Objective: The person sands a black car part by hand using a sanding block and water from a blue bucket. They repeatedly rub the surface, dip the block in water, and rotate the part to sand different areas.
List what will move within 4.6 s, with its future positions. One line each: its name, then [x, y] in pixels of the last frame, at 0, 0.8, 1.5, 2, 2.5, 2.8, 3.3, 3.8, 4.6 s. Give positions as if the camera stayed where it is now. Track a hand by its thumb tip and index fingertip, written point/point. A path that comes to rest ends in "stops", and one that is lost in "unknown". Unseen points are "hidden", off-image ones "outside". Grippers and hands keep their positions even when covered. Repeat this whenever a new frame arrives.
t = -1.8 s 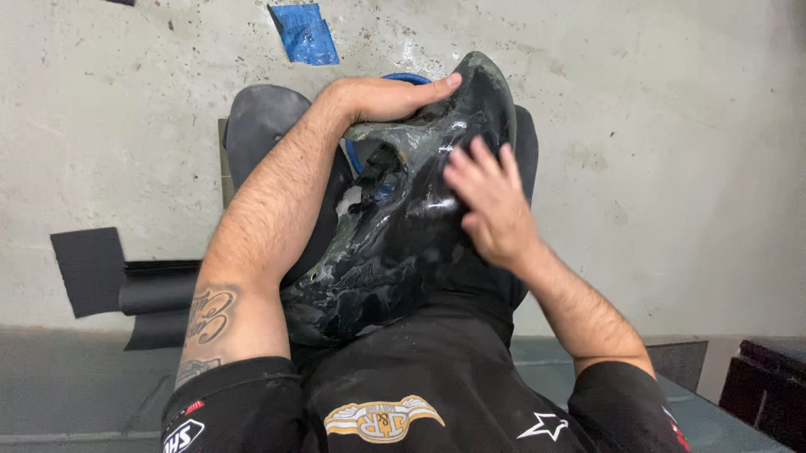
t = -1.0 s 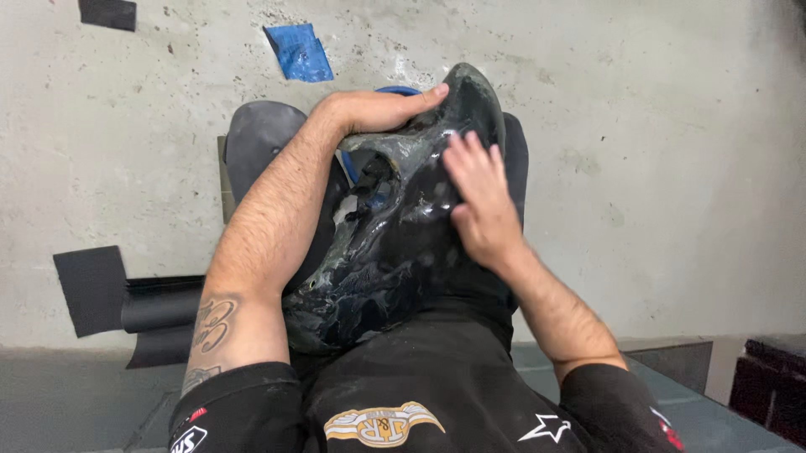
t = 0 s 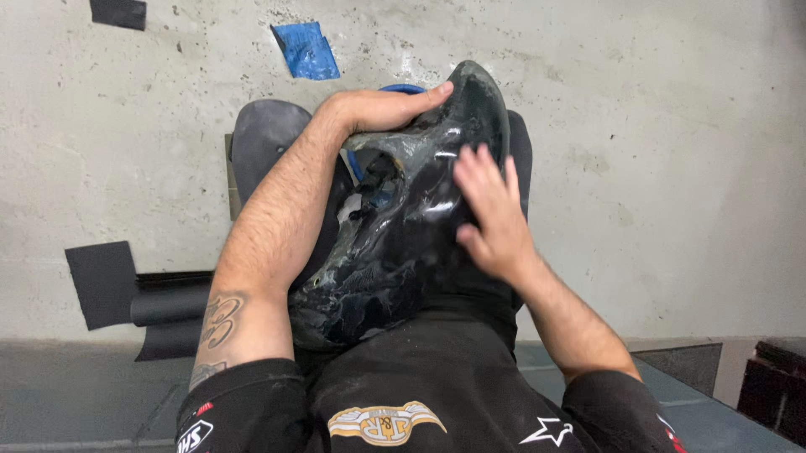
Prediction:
left hand: [459, 88]/[440, 124] [456, 92]/[431, 125] [465, 85]/[445, 129] [475, 104]/[448, 148] [475, 99]/[444, 142] [462, 95]/[443, 139] [470, 99]/[443, 140] [448, 91]/[444, 146] [468, 94]/[435, 142]
right hand: [460, 246]/[455, 171] [455, 230]/[454, 153] [431, 297]/[428, 214] [464, 257]/[464, 178] [432, 267]/[414, 204] [425, 308]/[394, 241] [434, 260]/[417, 201] [485, 138]/[468, 97] [408, 311]/[380, 292]

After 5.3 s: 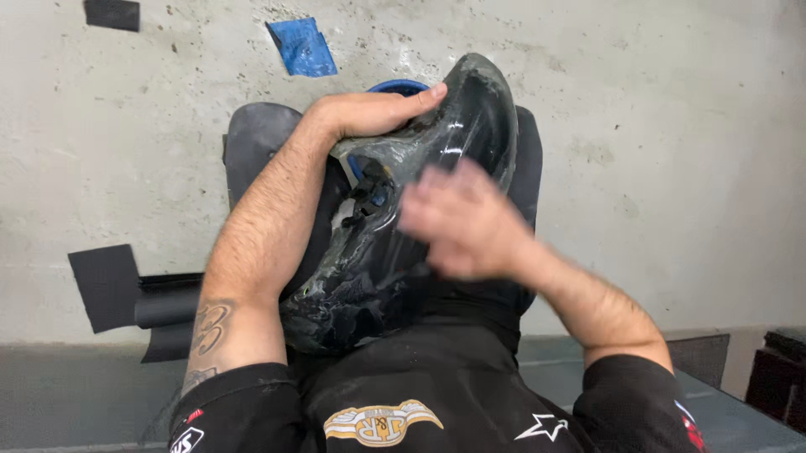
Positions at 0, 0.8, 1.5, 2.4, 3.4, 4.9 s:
glossy black fender: [395, 221] [405, 223] [404, 224] [404, 218] [409, 220] [396, 204]
left hand: [444, 93]/[441, 138] [437, 88]/[445, 145] [438, 88]/[434, 148] [441, 88]/[437, 129] [463, 102]/[433, 160] [452, 95]/[420, 152]
right hand: [429, 261]/[401, 222] [480, 99]/[465, 65] [473, 164]/[452, 101] [455, 200]/[426, 167] [414, 330]/[373, 307] [413, 280]/[383, 248]

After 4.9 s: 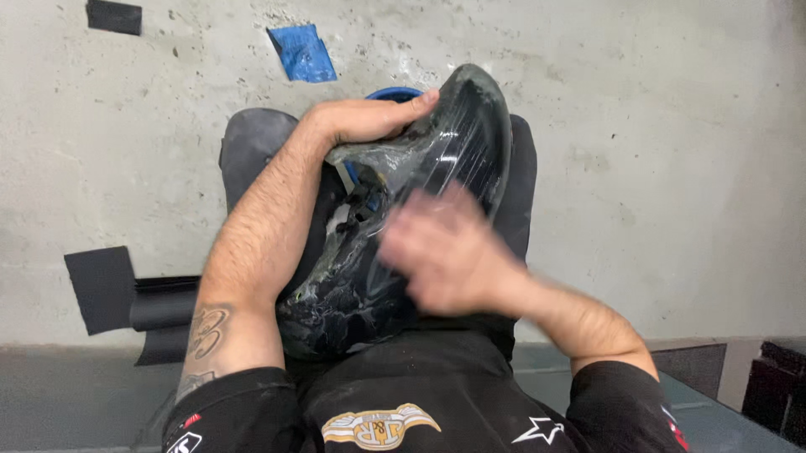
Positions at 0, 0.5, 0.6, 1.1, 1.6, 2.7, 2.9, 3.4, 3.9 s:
glossy black fender: [397, 208] [403, 224] [407, 219] [394, 206] [400, 219] outside outside outside outside
dark sandpaper piece: hidden hidden hidden hidden hidden [467, 119] [428, 114] [392, 145] [382, 170]
left hand: [455, 101]/[421, 157] [442, 98]/[444, 138] [437, 97]/[437, 151] [435, 88]/[447, 136] [432, 95]/[412, 152] outside outside outside outside
right hand: [413, 284]/[383, 251] [445, 224]/[411, 188] [396, 337]/[358, 316] [406, 293]/[382, 250] [431, 241]/[418, 182] [484, 102]/[473, 102] [433, 98]/[433, 104] [388, 137]/[394, 142] [372, 147]/[380, 158]

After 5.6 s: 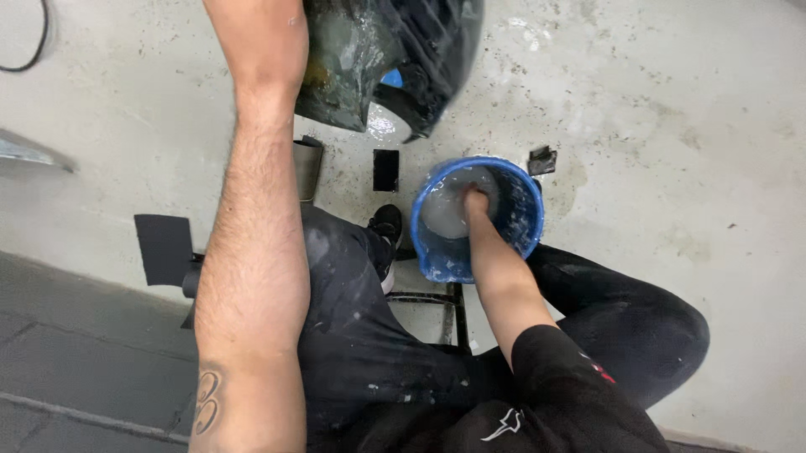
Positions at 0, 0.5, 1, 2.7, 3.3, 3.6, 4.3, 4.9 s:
glossy black fender: hidden hidden [531, 175] [572, 251] [558, 196] [557, 226] [559, 258] [561, 277]
right hand: [473, 179]/[463, 195] [480, 203]/[484, 208] [656, 230]/[629, 266] [576, 85]/[591, 82] [471, 316]/[474, 291] [518, 316]/[533, 290] [511, 321]/[648, 233] [558, 275]/[780, 211]

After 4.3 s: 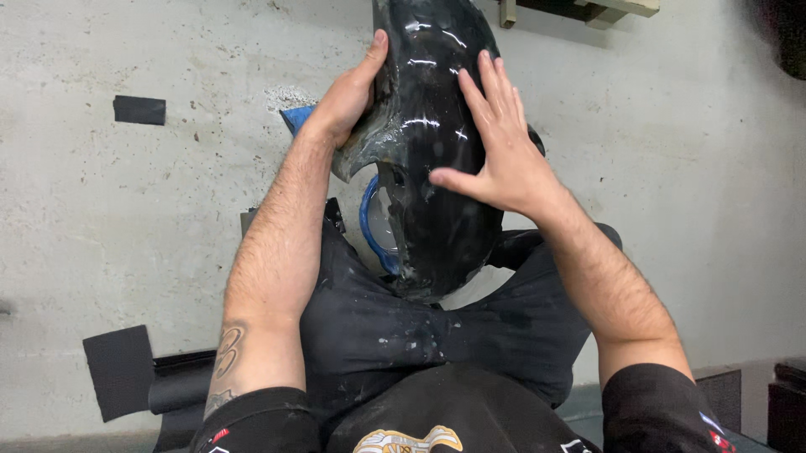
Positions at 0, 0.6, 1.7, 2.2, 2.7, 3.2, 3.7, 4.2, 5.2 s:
glossy black fender: [438, 132] [446, 147] [441, 141] [441, 140] [445, 145] [444, 145] [446, 148] [441, 145] [438, 147]
left hand: [385, 40]/[417, 70] [403, 45]/[433, 73] [400, 47]/[418, 68] [396, 46]/[422, 71] [400, 49]/[426, 72] [401, 50]/[425, 78] [401, 51]/[428, 82] [393, 48]/[423, 75] [399, 50]/[423, 85]
right hand: [429, 183]/[460, 77] [442, 141]/[497, 35] [457, 203]/[450, 172] [426, 237]/[429, 175] [436, 266]/[441, 198] [426, 276]/[431, 204] [460, 217]/[480, 140] [433, 298]/[435, 223] [434, 253]/[448, 175]

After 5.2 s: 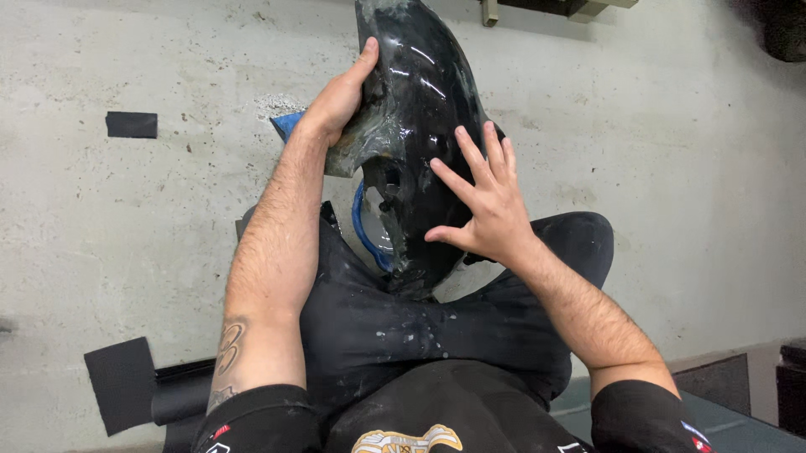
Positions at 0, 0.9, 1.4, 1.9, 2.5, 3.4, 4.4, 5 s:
glossy black fender: [422, 141] [361, 75] [327, 38] [341, 48] [329, 41] [349, 19] [370, 101] [407, 213]
black rectangular sanding block: [327, 213] [327, 213] hidden hidden [289, 208] [396, 233] hidden [503, 158]
right hand: [424, 245]/[433, 167] [323, 219]/[323, 220] [306, 198]/[300, 205] [318, 201]/[348, 225] [298, 204]/[301, 197] [390, 232]/[392, 231] [436, 165]/[390, 167] [492, 160]/[493, 172]

